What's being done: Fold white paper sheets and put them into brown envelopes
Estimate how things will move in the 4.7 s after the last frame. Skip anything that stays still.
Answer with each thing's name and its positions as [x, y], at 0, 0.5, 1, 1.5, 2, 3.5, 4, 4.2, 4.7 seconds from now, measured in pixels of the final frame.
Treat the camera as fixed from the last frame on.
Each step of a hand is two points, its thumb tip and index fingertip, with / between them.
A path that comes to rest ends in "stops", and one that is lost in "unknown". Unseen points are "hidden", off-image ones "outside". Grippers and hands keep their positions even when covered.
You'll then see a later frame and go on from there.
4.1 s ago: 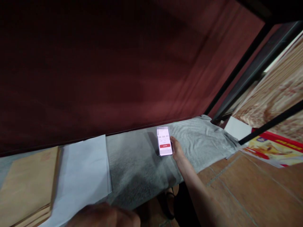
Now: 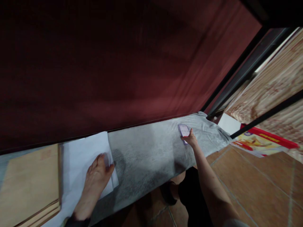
white paper sheet: [88, 172] [88, 173] [113, 166] [145, 162] [143, 156] stops
left hand: [110, 164]/[104, 155] [107, 165]/[105, 166] [137, 165]/[138, 165] [125, 160]/[122, 153] [144, 163]/[140, 153] [144, 171]/[140, 158] [144, 174]/[136, 161] [151, 186]/[147, 167] [138, 192]/[143, 173]
right hand: [182, 137]/[192, 128] [147, 151]/[145, 142] [132, 154]/[131, 153] [153, 146]/[152, 145] unknown

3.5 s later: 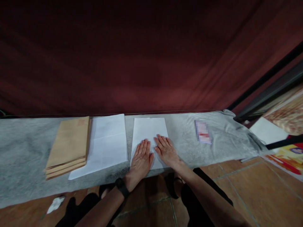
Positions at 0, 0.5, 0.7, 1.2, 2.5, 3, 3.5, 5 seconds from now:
white paper sheet: [150, 142] [151, 141] [151, 142] [151, 143] [164, 132] [153, 140] [153, 140] [153, 135]
left hand: [152, 155]/[150, 143] [151, 158]/[145, 144] [156, 169]/[154, 153] [143, 171]/[150, 157] [142, 140]/[138, 143] [135, 147]/[134, 144] [137, 151]/[139, 149] [136, 142]/[135, 134]
right hand: [156, 148]/[155, 139] [166, 145]/[167, 135] [160, 154]/[159, 142] [165, 172]/[159, 150] [181, 126]/[179, 123] [155, 151]/[153, 141] [170, 153]/[163, 145] [169, 138]/[167, 131]

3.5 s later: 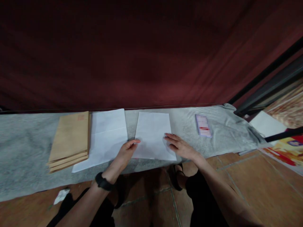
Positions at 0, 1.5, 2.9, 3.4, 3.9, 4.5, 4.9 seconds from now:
white paper sheet: [154, 134] [153, 129] [156, 140] [154, 129] stops
left hand: [138, 145]/[140, 143] [137, 136]/[136, 129] [141, 152]/[145, 149] [143, 134]/[141, 137] [140, 130]/[138, 135] [139, 130]/[138, 131] [140, 131]/[139, 132]
right hand: [171, 147]/[163, 139] [170, 132]/[168, 126] [172, 147]/[169, 147] [171, 132]/[172, 137] [170, 129]/[170, 132] [164, 128]/[164, 122] [152, 134]/[152, 126]

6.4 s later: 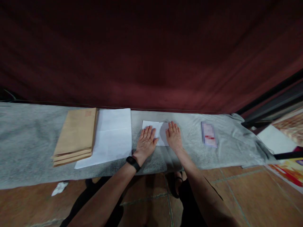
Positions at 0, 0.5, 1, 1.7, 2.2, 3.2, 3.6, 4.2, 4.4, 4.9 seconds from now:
left hand: [157, 139]/[155, 130] [155, 140]/[155, 130] [154, 138]/[153, 129] [157, 134]/[156, 126] [156, 139]/[157, 130] [158, 138]/[160, 130] [151, 132]/[148, 124] [157, 138]/[158, 128] [157, 139]/[157, 130] [151, 136]/[149, 127]
right hand: [167, 131]/[169, 125] [156, 130]/[156, 123] [162, 129]/[165, 122] [164, 131]/[167, 124] [167, 134]/[170, 127] [159, 133]/[159, 126] [165, 132]/[168, 125] [163, 134]/[164, 126] [159, 137]/[159, 129] [170, 132]/[172, 125]

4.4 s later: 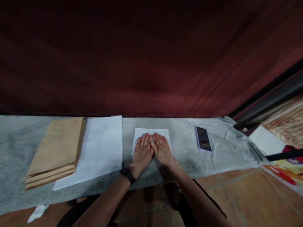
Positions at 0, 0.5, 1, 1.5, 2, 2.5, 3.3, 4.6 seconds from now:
white paper sheet: [152, 141] [152, 141] [153, 141] [157, 126] [149, 134] [152, 146] stops
left hand: [150, 147]/[151, 137] [144, 145]/[142, 135] [154, 156]/[153, 142] [144, 138]/[139, 126] [143, 141]/[141, 134] [142, 145]/[142, 136] [153, 148]/[152, 138] [151, 153]/[153, 142]
right hand: [153, 145]/[153, 136] [164, 139]/[166, 132] [168, 135]/[169, 131] [167, 132]/[168, 130] [162, 139]/[163, 137] [163, 143]/[162, 139] [151, 152]/[149, 141] [155, 151]/[153, 140]

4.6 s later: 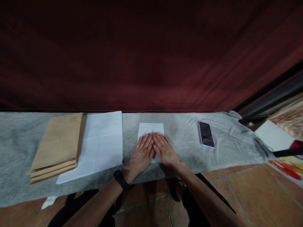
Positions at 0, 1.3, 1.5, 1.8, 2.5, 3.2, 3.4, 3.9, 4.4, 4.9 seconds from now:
white paper sheet: [151, 142] [151, 142] [152, 141] [152, 141] [152, 132] stops
left hand: [151, 149]/[153, 138] [139, 164]/[148, 149] [139, 161]/[149, 151] [136, 159]/[146, 152] [141, 139]/[141, 138] [139, 136]/[138, 128] [140, 136]/[138, 128] [141, 136]/[141, 132] [140, 138]/[142, 134] [139, 139]/[142, 135]
right hand: [156, 146]/[154, 136] [170, 157]/[160, 143] [168, 155]/[160, 143] [167, 154]/[160, 143] [166, 137]/[164, 141] [165, 139]/[165, 129] [162, 139]/[160, 131] [152, 143]/[152, 134] [153, 142]/[152, 134] [154, 140]/[152, 134]

